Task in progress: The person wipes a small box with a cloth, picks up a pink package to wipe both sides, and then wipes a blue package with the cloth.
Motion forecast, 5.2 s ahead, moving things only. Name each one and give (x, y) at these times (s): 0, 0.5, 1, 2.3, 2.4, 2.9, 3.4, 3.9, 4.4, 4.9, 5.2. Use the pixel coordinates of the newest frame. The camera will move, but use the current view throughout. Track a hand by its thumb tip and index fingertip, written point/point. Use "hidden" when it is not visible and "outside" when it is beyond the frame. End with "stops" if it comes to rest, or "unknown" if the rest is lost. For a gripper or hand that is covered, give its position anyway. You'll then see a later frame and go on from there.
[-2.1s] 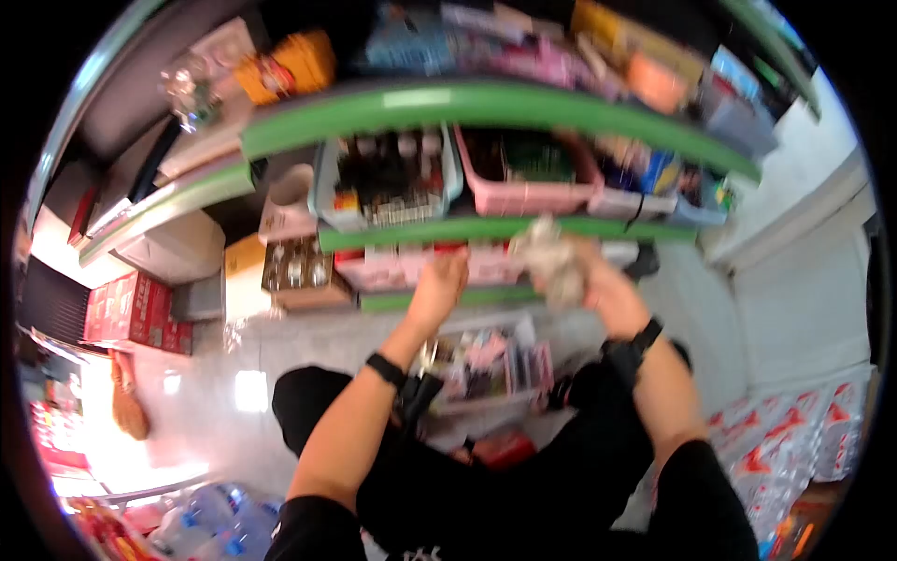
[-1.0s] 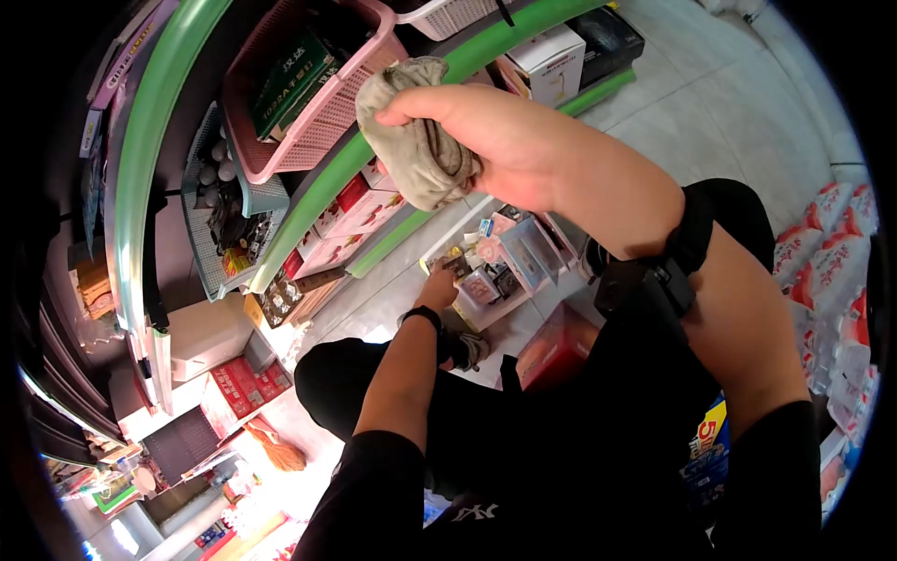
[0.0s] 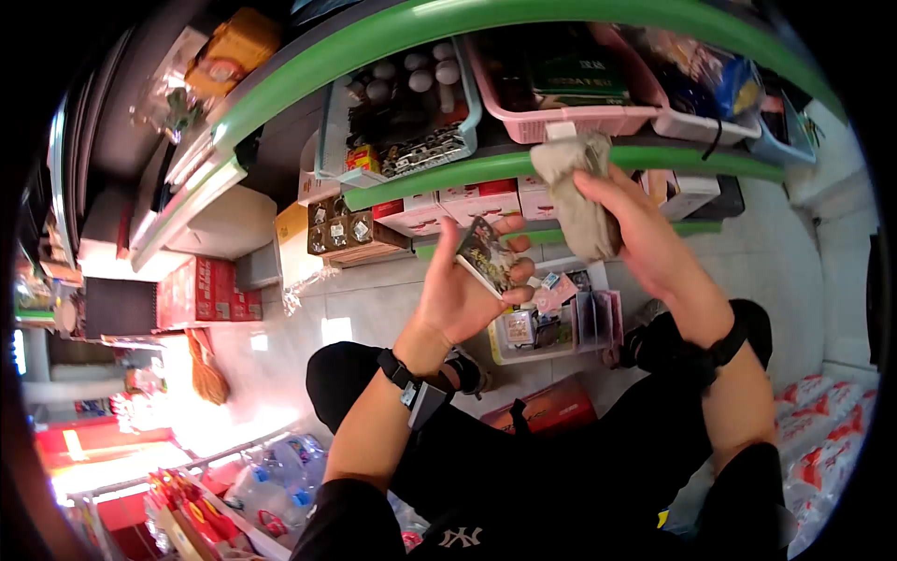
beige cleaning cloth: (576, 194) (555, 211) (532, 221) (618, 180) (614, 183) (565, 202) (525, 251) (540, 227) (556, 211) (505, 305) (551, 212)
small dark illustrated card box: (486, 257) (482, 241) (499, 254) (506, 259) (508, 261) (519, 252) (512, 277) (525, 274) (518, 253) (500, 242) (528, 263)
left hand: (441, 211)/(521, 224) (440, 198)/(501, 206) (464, 216)/(515, 198) (475, 212)/(545, 208) (474, 210)/(534, 214) (476, 206)/(535, 217) (491, 209)/(537, 216) (504, 214)/(555, 222) (493, 200)/(544, 211) (473, 200)/(516, 208) (502, 204)/(553, 211)
right hand: (584, 170)/(558, 159) (558, 192)/(543, 181) (537, 243)/(545, 201) (617, 164)/(610, 162) (618, 167)/(606, 166) (574, 219)/(569, 179) (533, 278)/(539, 237) (544, 249)/(551, 217) (550, 239)/(562, 204) (522, 327)/(516, 281) (551, 237)/(557, 202)

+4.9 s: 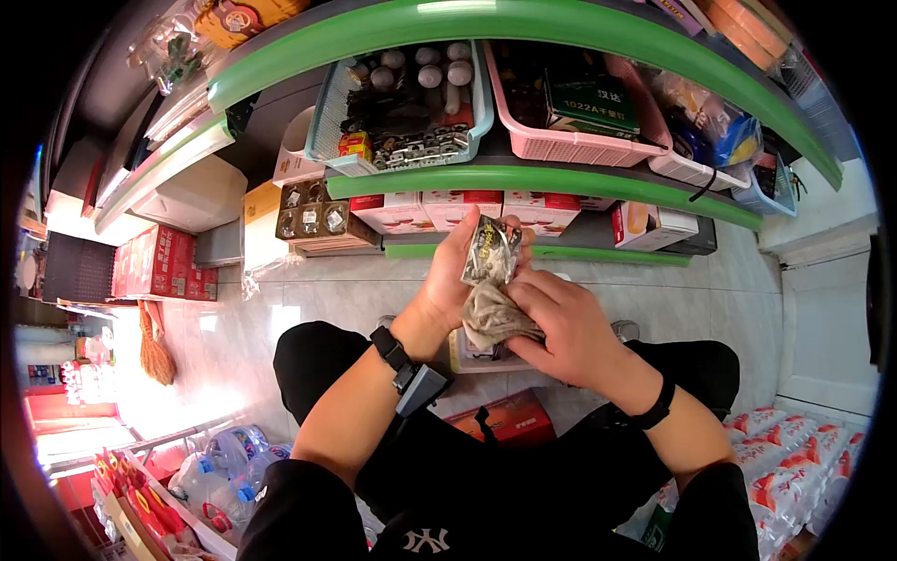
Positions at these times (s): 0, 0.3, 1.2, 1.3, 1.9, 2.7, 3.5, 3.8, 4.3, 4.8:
beige cleaning cloth: (496, 317) (557, 232) (537, 255) (522, 268) (561, 238) (596, 219) (548, 245) (597, 204) (525, 273) (536, 252)
small dark illustrated card box: (492, 252) (517, 277) (500, 280) (491, 280) (505, 259) (527, 256) (515, 270) (517, 243) (514, 269) (511, 291)
left hand: (471, 206)/(515, 221) (501, 215)/(550, 229) (490, 210)/(545, 231) (484, 212)/(531, 233) (472, 206)/(526, 224) (540, 269)/(550, 245) (514, 273)/(528, 247) (532, 255)/(540, 227) (491, 222)/(510, 229) (508, 235)/(527, 246)
right hand: (510, 341)/(511, 295) (554, 256)/(564, 222) (542, 285)/(549, 241) (535, 299)/(537, 256) (560, 269)/(574, 224) (589, 229)/(595, 200) (546, 264)/(565, 232) (589, 217)/(608, 201) (531, 303)/(543, 257) (539, 283)/(554, 241)

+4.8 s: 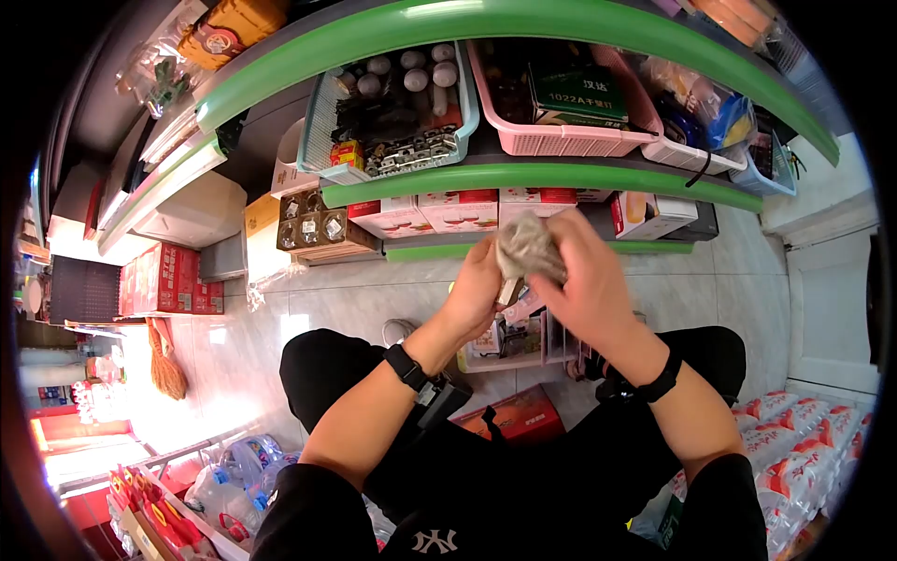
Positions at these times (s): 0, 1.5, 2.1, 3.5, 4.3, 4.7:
beige cleaning cloth: (528, 248) (579, 209) (538, 234) (515, 268) (518, 263) (571, 215)
small dark illustrated card box: (509, 289) (504, 237) (504, 248) (526, 227) (527, 224) (515, 248)
left hand: (501, 234)/(522, 243) (491, 224)/(501, 224) (500, 237)/(512, 227) (498, 237)/(519, 225) (506, 238)/(522, 223) (503, 233)/(525, 234)
right hand: (534, 279)/(546, 236) (570, 226)/(589, 187) (538, 260)/(553, 219) (523, 295)/(534, 251) (529, 285)/(540, 246) (559, 236)/(576, 202)

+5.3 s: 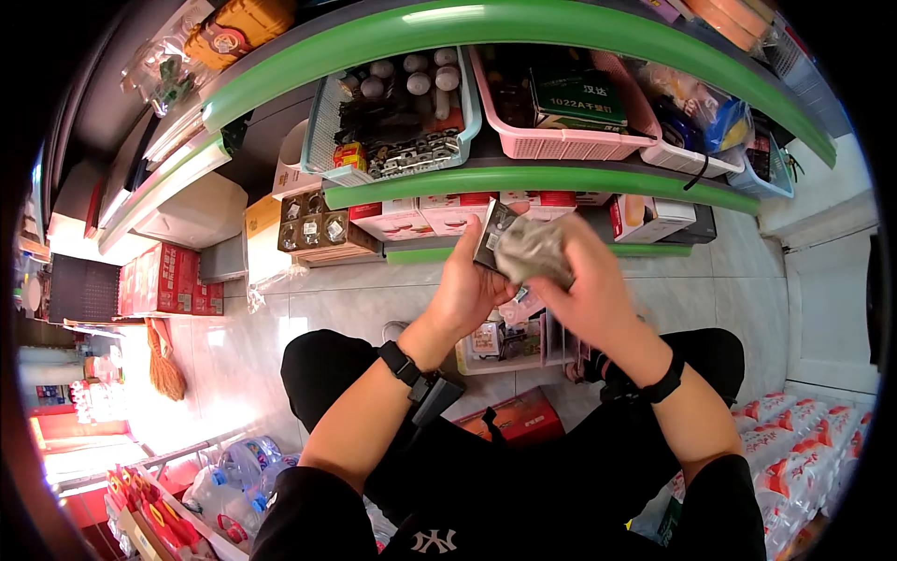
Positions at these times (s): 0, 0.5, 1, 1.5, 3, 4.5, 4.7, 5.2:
beige cleaning cloth: (534, 251) (570, 201) (534, 237) (513, 280) (528, 255) (589, 291) (697, 103) (685, 128)
small dark illustrated card box: (495, 234) (537, 268) (510, 273) (511, 229) (509, 222) (542, 172) outside hidden
left hand: (469, 214)/(520, 223) (514, 239)/(556, 269) (492, 235)/(540, 252) (491, 221)/(533, 218) (484, 220)/(539, 227) (477, 211)/(499, 210) (503, 227)/(522, 230) (471, 219)/(487, 242)
right hand: (535, 279)/(545, 237) (568, 219)/(586, 198) (538, 256)/(550, 221) (521, 303)/(528, 262) (543, 277)/(548, 232) (582, 214)/(561, 212) (690, 5)/(646, 13) (666, 48)/(620, 67)

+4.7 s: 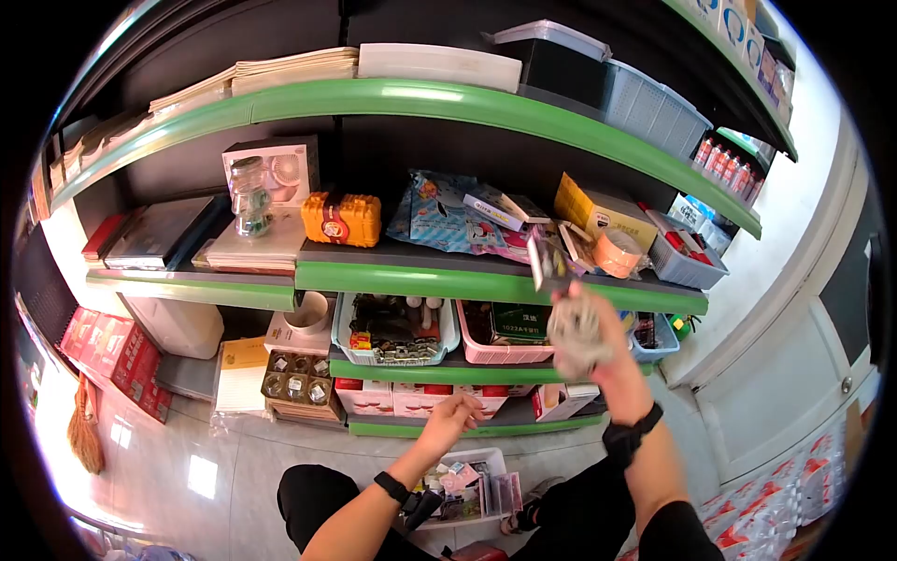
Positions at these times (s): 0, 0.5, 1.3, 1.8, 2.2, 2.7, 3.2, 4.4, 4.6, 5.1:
beige cleaning cloth: (577, 334) (572, 345) (533, 400) (560, 396) (560, 393) (554, 390) (556, 373) (464, 413) (478, 398) (523, 375)
small glossy cream and gold card box: hidden hidden (473, 465) (473, 465) (454, 470) (465, 466) (567, 402) (488, 411) (476, 412) (486, 396)
left hand: (469, 404)/(480, 407) (449, 399)/(454, 415) (469, 437)/(461, 447) (420, 463)/(414, 463) (414, 482)/(408, 476) (431, 491)/(430, 484) (500, 420)/(492, 384) (438, 382)/(478, 380) (450, 384)/(489, 384) (466, 393)/(485, 377)
right hand: (582, 289)/(562, 293) (568, 309)/(546, 320) (535, 395)/(520, 405) (561, 390)/(544, 400) (559, 387)/(546, 398) (552, 384)/(540, 396) (567, 365)/(546, 373) (465, 432)/(472, 392) (475, 414)/(492, 381) (514, 375)/(512, 362)

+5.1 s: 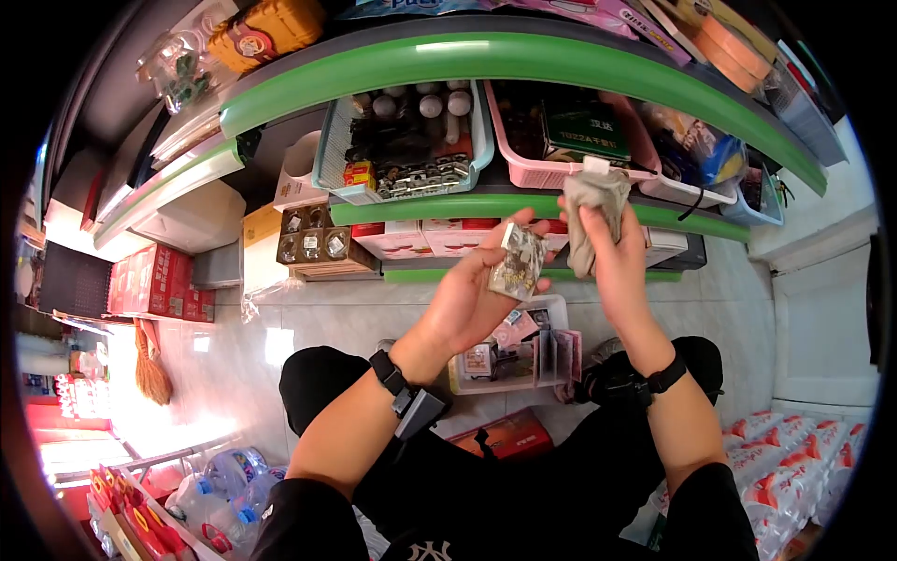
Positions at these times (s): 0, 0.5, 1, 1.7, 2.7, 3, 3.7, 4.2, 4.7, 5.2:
beige cleaning cloth: (594, 215) (535, 238) (597, 216) (548, 242) (579, 236) (545, 254) (567, 215) (538, 251) (587, 232) (527, 268)
small glossy cream and gold card box: (517, 262) (537, 282) (528, 257) (527, 288) (528, 243) (521, 257) (560, 263) (554, 289) (541, 253) (529, 251)
left hand: (500, 240)/(534, 213) (507, 240)/(542, 233) (513, 249)/(531, 227) (512, 247)/(525, 252) (488, 228)/(520, 221) (492, 234)/(532, 221) (515, 240)/(552, 228) (488, 235)/(549, 234) (507, 242)/(522, 225) (514, 250)/(525, 234)
right hand: (580, 213)/(577, 191) (534, 260)/(554, 224) (584, 215)/(599, 188) (542, 264)/(563, 219) (566, 238)/(580, 209) (541, 278)/(553, 230) (563, 234)/(578, 206) (540, 269)/(555, 228) (578, 234)/(589, 203) (534, 292)/(541, 240)

